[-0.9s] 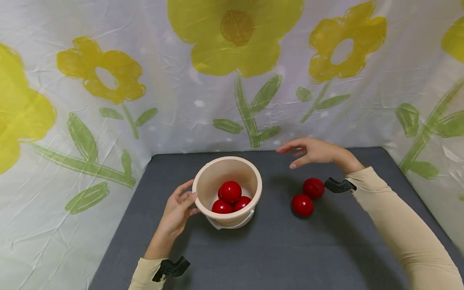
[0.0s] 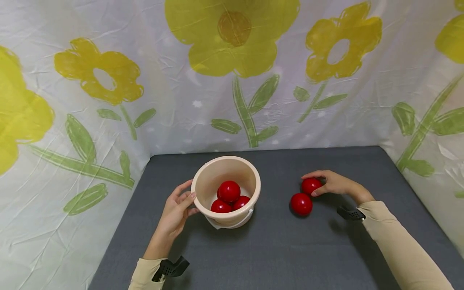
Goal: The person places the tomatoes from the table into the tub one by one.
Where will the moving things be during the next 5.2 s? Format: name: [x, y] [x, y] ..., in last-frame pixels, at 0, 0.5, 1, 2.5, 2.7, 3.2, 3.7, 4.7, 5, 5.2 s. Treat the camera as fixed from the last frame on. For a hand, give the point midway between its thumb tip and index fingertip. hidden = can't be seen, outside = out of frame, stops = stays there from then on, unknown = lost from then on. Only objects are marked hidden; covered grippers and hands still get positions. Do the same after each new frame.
red tomato: [312, 187] [311, 178] [296, 162] [224, 169] [220, 171] [215, 178] [214, 183] [215, 194] stops
right hand: [302, 186] [302, 178] [288, 161] [215, 168] [211, 171] [205, 178] [203, 184] [206, 179] [216, 169] [232, 163]

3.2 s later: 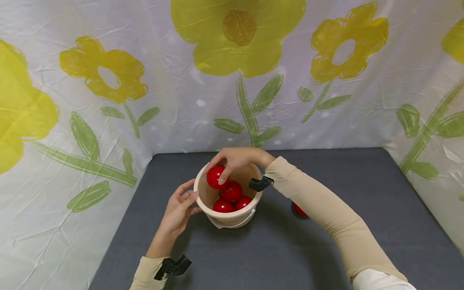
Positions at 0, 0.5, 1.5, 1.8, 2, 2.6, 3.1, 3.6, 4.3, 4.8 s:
red tomato: [218, 177] [216, 182] [217, 193] stops
red tomato: [301, 209] [301, 209] [301, 209] [301, 209] [301, 209] [301, 209] [307, 205] [307, 201] [282, 166] [243, 166]
right hand: [208, 178] [206, 183] [209, 178] [219, 168] [235, 163] [286, 178] [294, 197] [295, 198] [267, 160] [232, 160]

